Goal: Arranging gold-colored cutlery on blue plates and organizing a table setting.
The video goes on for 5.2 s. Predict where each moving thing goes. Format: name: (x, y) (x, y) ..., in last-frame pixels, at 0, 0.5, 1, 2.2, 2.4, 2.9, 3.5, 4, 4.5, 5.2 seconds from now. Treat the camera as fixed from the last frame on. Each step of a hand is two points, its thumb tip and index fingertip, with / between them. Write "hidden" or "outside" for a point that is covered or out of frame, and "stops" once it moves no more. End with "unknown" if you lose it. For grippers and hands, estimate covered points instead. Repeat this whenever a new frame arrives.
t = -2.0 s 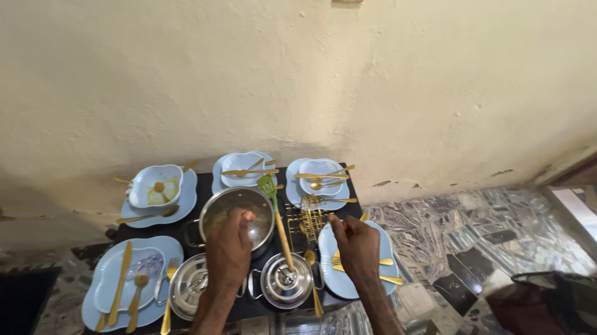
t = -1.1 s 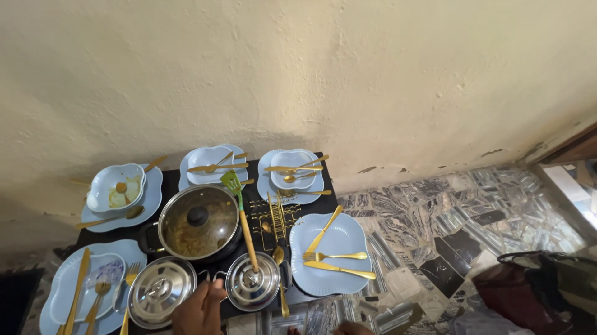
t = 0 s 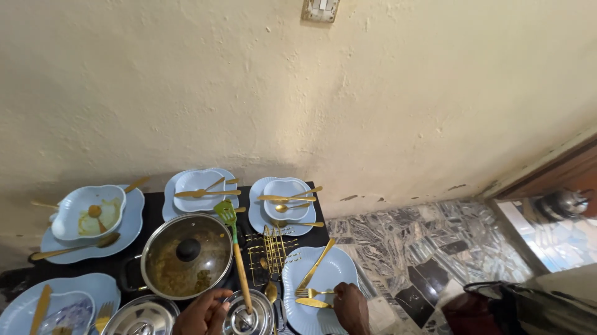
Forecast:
gold fork: (322, 292) (319, 297) (335, 287) (331, 209) (323, 221) (302, 232) (290, 239) (288, 241) hidden hidden
left hand: (226, 303)/(227, 295) (243, 307)/(245, 298) (237, 306)/(240, 295) (293, 257)/(286, 246) (275, 259)/(268, 248) (261, 259)/(256, 251) (261, 262)/(256, 258) (263, 265)/(258, 260) (261, 265)/(256, 259) (274, 257)/(271, 250)
right hand: (337, 296)/(336, 291) (337, 297)/(331, 288) (350, 292)/(348, 292) (307, 222)/(308, 231) (308, 226)/(313, 231) (291, 238)/(294, 239) (284, 250)/(287, 249) (282, 248)/(276, 238) (317, 245)/(316, 233) (323, 264)/(323, 267)

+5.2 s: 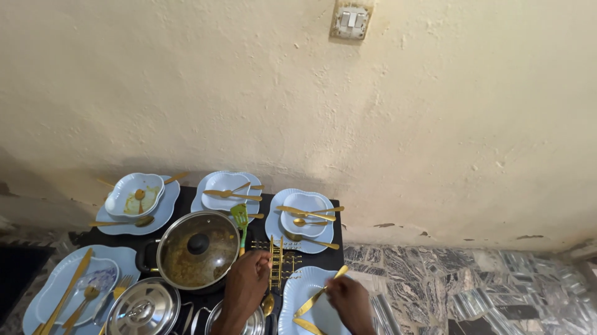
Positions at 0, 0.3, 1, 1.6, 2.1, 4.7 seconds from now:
large gold spoon: (268, 311) (268, 311) (268, 311) (268, 311) (268, 311) (324, 267)
left hand: (269, 263)/(269, 255) (271, 262)/(269, 248) (269, 263)/(266, 248) (269, 264)/(266, 251) (255, 260)/(253, 246) (271, 260)/(272, 249)
right hand: (329, 283)/(330, 287) (287, 249)/(295, 264) (290, 251)/(295, 256) (291, 249)/(301, 258) (350, 306)/(354, 310) (307, 300)/(309, 307)

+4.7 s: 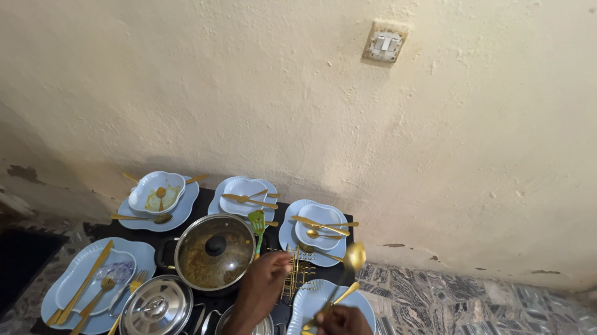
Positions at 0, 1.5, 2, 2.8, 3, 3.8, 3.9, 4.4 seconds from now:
large gold spoon: (340, 280) (338, 233) (338, 235) (328, 245) (319, 249) (305, 251) stops
left hand: (289, 267)/(289, 256) (327, 230)/(333, 252) (290, 236)/(290, 234) (286, 246)/(284, 241) (292, 252)/(290, 246) (295, 260)/(291, 252) stops
right hand: (318, 312)/(319, 320) (347, 227)/(340, 212) (341, 240)/(343, 224) (324, 251)/(325, 234) (317, 254)/(317, 236) (302, 259)/(305, 243) (301, 260)/(305, 244) (306, 249)/(310, 243)

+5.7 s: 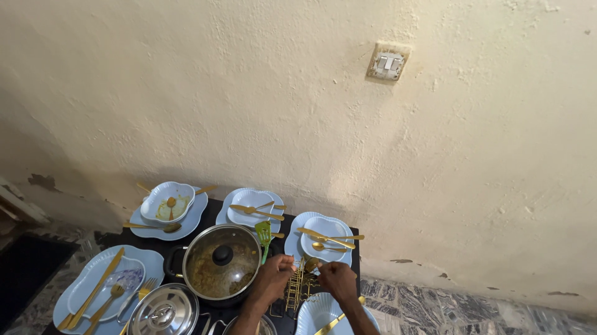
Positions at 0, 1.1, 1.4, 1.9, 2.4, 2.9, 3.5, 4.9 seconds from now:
small gold teaspoon: (327, 248) (327, 248) (327, 248) (327, 248) (334, 251) (349, 281) (329, 299) (304, 304)
left hand: (294, 267)/(291, 260) (255, 278)/(263, 295) (254, 278)/(254, 303) (239, 296)/(246, 312) (239, 301)/(248, 320) (293, 270)/(295, 273) (311, 285)/(312, 284) (307, 290)/(303, 289)
right hand: (319, 265)/(321, 276) (353, 329)/(354, 334) (350, 302)/(353, 312) (344, 251)/(350, 255) (347, 253)/(348, 258) (376, 282)/(373, 282) (350, 305)/(345, 307) (304, 306)/(302, 312)

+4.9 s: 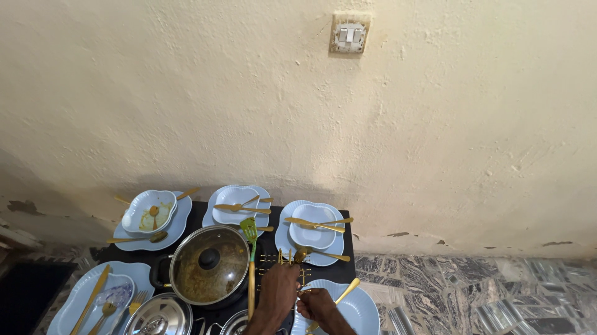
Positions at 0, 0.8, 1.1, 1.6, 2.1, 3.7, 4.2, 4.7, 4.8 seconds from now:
left hand: (297, 280)/(293, 279) (284, 274)/(282, 273) (283, 278)/(281, 277) (282, 281)/(280, 279) (284, 282)/(282, 280) (278, 272)/(280, 265) (287, 277)/(285, 254) (287, 277)/(283, 254) (284, 273)/(279, 251)

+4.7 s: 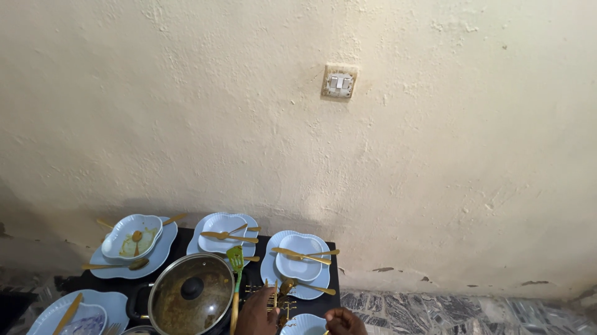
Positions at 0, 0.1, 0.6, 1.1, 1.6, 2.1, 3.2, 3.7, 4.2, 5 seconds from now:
gold tablespoon: (312, 287) (312, 287) (312, 287) (309, 288) (339, 304) (314, 292) (319, 288) (317, 286) (311, 282) (292, 284)
left hand: (275, 310)/(273, 286) (273, 306)/(269, 283) (244, 317)/(242, 299) (238, 332)/(236, 316) (308, 312)/(309, 304) (302, 261)/(300, 265) (315, 284)/(305, 270) (308, 278)/(302, 277) (288, 283)/(288, 283) (276, 287)/(282, 283)
right hand: (329, 319)/(330, 317) (334, 319)/(335, 317) (339, 303)/(340, 308) (327, 296)/(325, 299) outside (332, 321)/(325, 310) (310, 302)/(306, 297) (304, 304)/(304, 304) (302, 303)/(302, 303) (288, 309)/(286, 309)

